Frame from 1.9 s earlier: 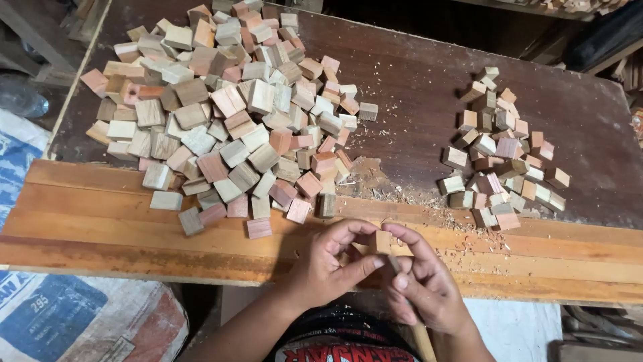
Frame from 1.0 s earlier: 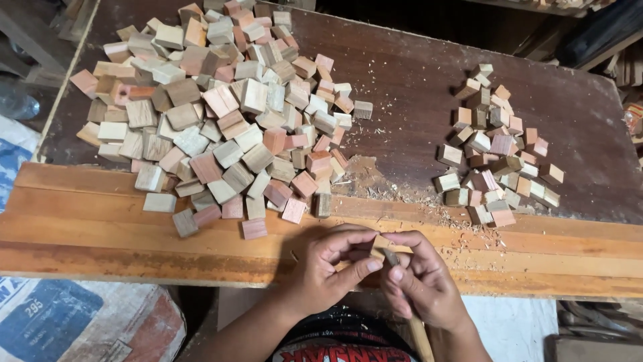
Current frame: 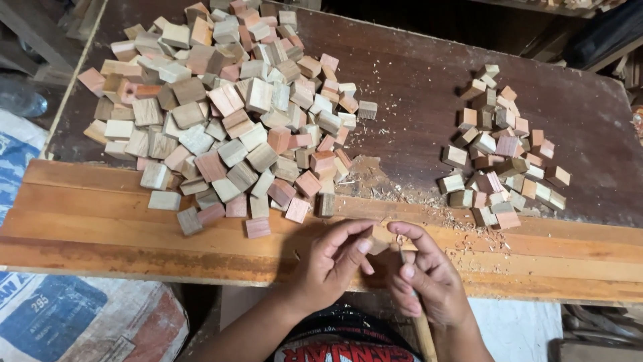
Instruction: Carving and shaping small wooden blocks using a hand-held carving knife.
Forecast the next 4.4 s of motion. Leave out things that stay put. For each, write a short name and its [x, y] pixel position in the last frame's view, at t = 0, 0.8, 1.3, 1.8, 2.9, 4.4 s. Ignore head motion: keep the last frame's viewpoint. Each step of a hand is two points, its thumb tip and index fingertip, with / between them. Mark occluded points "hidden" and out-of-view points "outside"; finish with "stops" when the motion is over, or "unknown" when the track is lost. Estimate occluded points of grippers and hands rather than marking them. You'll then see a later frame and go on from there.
wooden-handled carving knife: [415, 302] [415, 302] [411, 307] [414, 301] [405, 311] [406, 313]
tan wooden block: [379, 239] [377, 246] [381, 274] [354, 236] [370, 249] [373, 245]
left hand: [366, 246]/[378, 226] [364, 248]/[382, 230] [369, 267]/[375, 265] [371, 254]/[367, 230] [369, 264]/[366, 243] [372, 265]/[370, 238]
right hand: [403, 270]/[390, 229] [400, 264]/[391, 239] [396, 273]/[383, 254] [401, 262]/[388, 231] [390, 277]/[379, 236] [389, 277]/[379, 234]

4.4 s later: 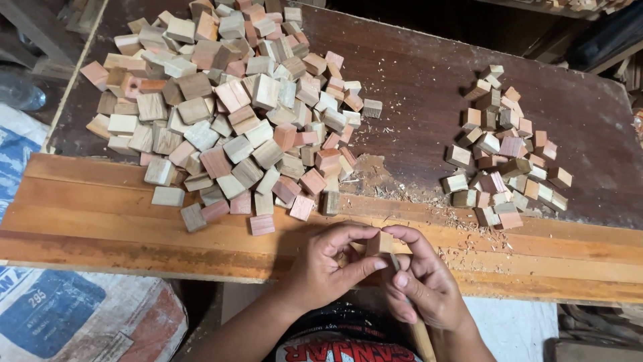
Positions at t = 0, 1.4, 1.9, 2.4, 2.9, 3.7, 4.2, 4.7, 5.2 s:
wooden-handled carving knife: [413, 313] [395, 274] [476, 306] [498, 311] [462, 301] [421, 298] [407, 311] [417, 305] [408, 308]
tan wooden block: [380, 244] hidden [232, 68] stops
pale cream wooden block: [454, 183] [454, 183] [454, 183] [466, 183] [438, 218] [379, 237] [374, 244] [378, 260] [374, 252]
left hand: [379, 265]/[377, 238] [219, 70]/[212, 47] [395, 64]/[379, 39] [443, 184]/[449, 189] [434, 232]/[440, 217] [378, 254]/[375, 229] [372, 258]/[378, 233] [375, 267]/[389, 249] [368, 260]/[378, 238]
right hand: [396, 276]/[385, 234] [365, 209]/[345, 183] [478, 267]/[468, 234] [508, 271]/[495, 242] [463, 256]/[460, 219] [401, 244]/[390, 218] [390, 274]/[381, 238] [400, 264]/[391, 243] [392, 271]/[382, 250]

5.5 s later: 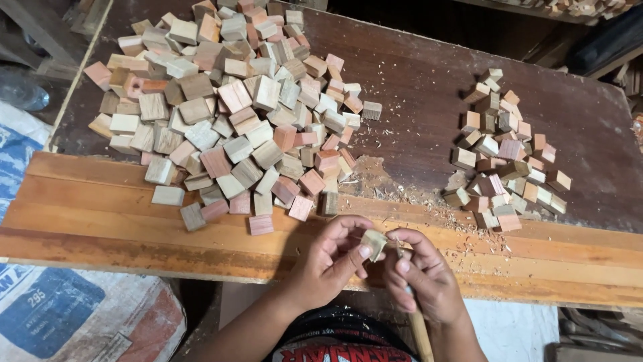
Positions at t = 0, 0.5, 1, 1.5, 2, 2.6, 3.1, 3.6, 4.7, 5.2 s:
wooden-handled carving knife: [413, 305] [402, 312] [404, 307] [408, 313] [404, 319] [405, 300] [386, 311] [408, 307] [399, 312] [399, 311]
pale cream wooden block: [373, 244] [368, 243] [372, 241] [377, 250] [363, 248] [338, 240] [356, 242] [365, 257] stops
left hand: [367, 252]/[373, 233] [371, 260]/[369, 237] [370, 259]/[372, 236] [375, 270]/[376, 244] [367, 264]/[366, 239] [349, 258]/[339, 218] [354, 258]/[351, 228] [368, 273]/[370, 241] [365, 266]/[368, 240] [363, 268]/[367, 242]
right hand: [400, 268]/[393, 239] [385, 275]/[375, 233] [388, 270]/[382, 238] [391, 277]/[383, 244] [387, 286]/[381, 239] [399, 262]/[387, 226] [368, 275]/[361, 238] [397, 272]/[384, 235] [384, 279]/[374, 239] [382, 276]/[372, 249]

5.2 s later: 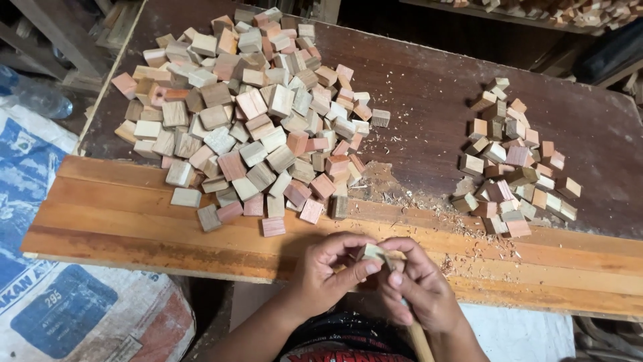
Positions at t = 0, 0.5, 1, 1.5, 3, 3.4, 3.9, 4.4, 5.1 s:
wooden-handled carving knife: [408, 312] [411, 311] [410, 289] [384, 242] [397, 303] [410, 305] [408, 304] [397, 303] [400, 307]
pale cream wooden block: [373, 253] [369, 248] [349, 256] [229, 125] [236, 144] stops
pale greenish wooden block: [465, 202] [465, 202] [465, 202] hidden [368, 237] [373, 246] [369, 255] [359, 249] [364, 244]
left hand: [372, 268]/[376, 244] [375, 268]/[375, 234] [352, 275]/[350, 241] [242, 141]/[222, 104] [366, 252]/[364, 249] [367, 256]/[377, 235] [362, 264]/[369, 243] [355, 254]/[364, 233] [363, 263]/[362, 235]
right hand: [391, 277]/[381, 251] [397, 277]/[384, 237] [397, 250]/[388, 211] [359, 190]/[346, 145] [375, 265]/[368, 226] [398, 271]/[385, 229] [392, 270]/[382, 246] [379, 269]/[366, 245] [386, 277]/[374, 231]

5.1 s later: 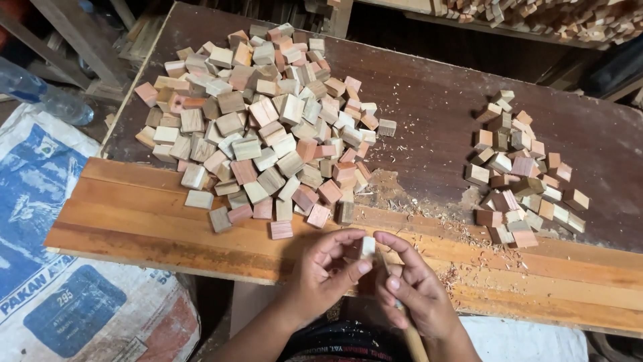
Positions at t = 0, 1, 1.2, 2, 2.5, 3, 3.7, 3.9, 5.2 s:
wooden-handled carving knife: [402, 312] [402, 310] [398, 309] [395, 311] [404, 316] [404, 309] [387, 314] [391, 312] [403, 314]
left hand: [365, 266]/[366, 239] [354, 256]/[370, 238] [356, 256]/[369, 241] [352, 254]/[369, 241] [358, 259]/[372, 243] [366, 258]/[359, 233] [359, 259]/[358, 234] [358, 258]/[358, 235] [371, 274]/[362, 247]
right hand: [388, 281]/[377, 236] [387, 282]/[379, 240] [383, 279]/[373, 247] [378, 279]/[371, 251] [392, 286]/[387, 242] [388, 276]/[375, 244] [362, 281]/[361, 236] [371, 277]/[363, 239] [388, 283]/[377, 253]

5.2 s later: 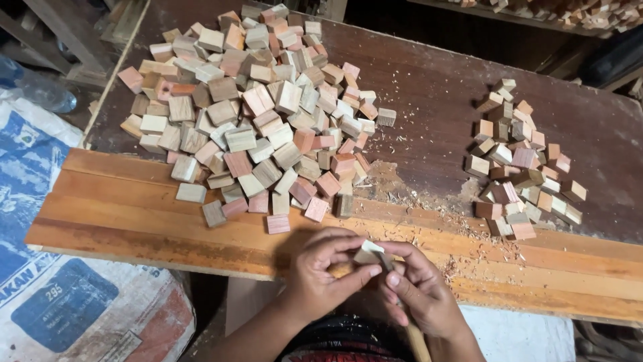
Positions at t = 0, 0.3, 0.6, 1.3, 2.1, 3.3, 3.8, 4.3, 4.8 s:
wooden-handled carving knife: [405, 310] [410, 312] [401, 316] [412, 304] [409, 310] [407, 314] [417, 297] [475, 296] [508, 302]
pale greenish wooden block: [369, 252] [369, 246] [373, 249] [383, 266] [375, 259] [370, 257] [320, 171] [270, 85] [270, 85]
left hand: [373, 270]/[364, 243] [366, 263]/[365, 232] [371, 268]/[368, 241] [383, 287]/[382, 258] [364, 262]/[374, 242] [361, 257]/[370, 237] [289, 114]/[297, 99] [440, 143]/[444, 134] [455, 177]/[467, 175]
right hand: [389, 278]/[378, 248] [396, 280]/[382, 238] [384, 285]/[375, 237] [395, 267]/[386, 241] [393, 279]/[382, 255] [390, 278]/[377, 248] [406, 254]/[400, 212] [479, 252]/[470, 216] [519, 264]/[508, 231]

